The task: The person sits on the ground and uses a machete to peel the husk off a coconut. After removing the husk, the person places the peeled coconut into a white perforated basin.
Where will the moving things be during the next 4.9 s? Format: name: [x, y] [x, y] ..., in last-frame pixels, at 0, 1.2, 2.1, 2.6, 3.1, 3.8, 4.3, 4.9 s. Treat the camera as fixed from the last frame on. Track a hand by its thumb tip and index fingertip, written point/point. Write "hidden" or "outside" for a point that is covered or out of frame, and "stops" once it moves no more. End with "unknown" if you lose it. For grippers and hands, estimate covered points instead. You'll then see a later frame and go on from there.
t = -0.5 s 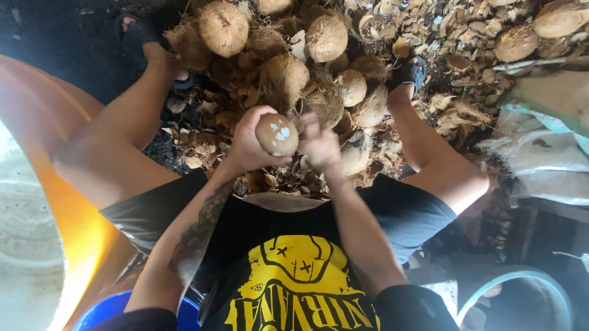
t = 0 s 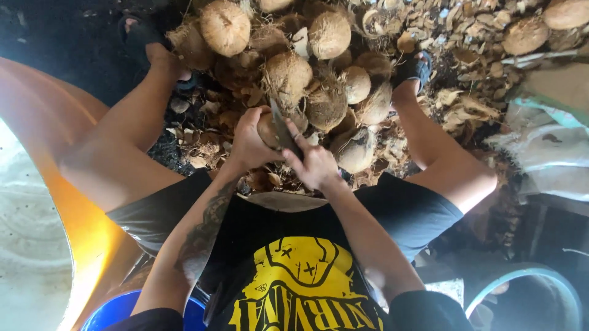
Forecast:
peeled brown coconut with white spots: [271, 131] [279, 133] [261, 132] [249, 118] [266, 140] [288, 141] [212, 141] outside
machete with dark handle: [283, 129] [300, 121] [305, 108] [302, 112] [301, 109] [304, 103] hidden hidden
left hand: [292, 154]/[272, 109] [291, 156]/[274, 111] [243, 97]/[259, 108] [224, 98]/[248, 101] [261, 110]/[271, 112] [302, 159]/[298, 116] [188, 104]/[216, 91] outside
right hand: [282, 151]/[288, 125] [298, 125]/[299, 113] [301, 137]/[309, 111] [298, 136]/[304, 116] [281, 118]/[269, 113] [307, 106]/[288, 114] [247, 84]/[233, 87] [1, 213]/[18, 210]

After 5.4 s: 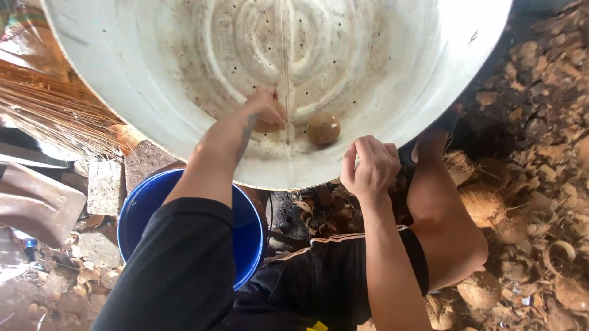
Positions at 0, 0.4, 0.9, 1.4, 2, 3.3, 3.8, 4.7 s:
peeled brown coconut with white spots: [267, 119] [281, 131] [266, 135] [267, 136] hidden hidden hidden hidden
machete with dark handle: hidden hidden hidden hidden outside [388, 330] outside outside
left hand: [287, 129]/[278, 101] [292, 148]/[287, 120] [274, 149]/[273, 124] [306, 112]/[305, 98] [499, 283]/[511, 270] [376, 254]/[383, 237] [395, 283]/[400, 238] [401, 282]/[396, 247]
right hand: [355, 147]/[353, 156] [353, 149]/[351, 157] [353, 149]/[351, 157] [351, 148]/[350, 154] [541, 325]/[529, 316] [401, 323]/[399, 315] outside outside

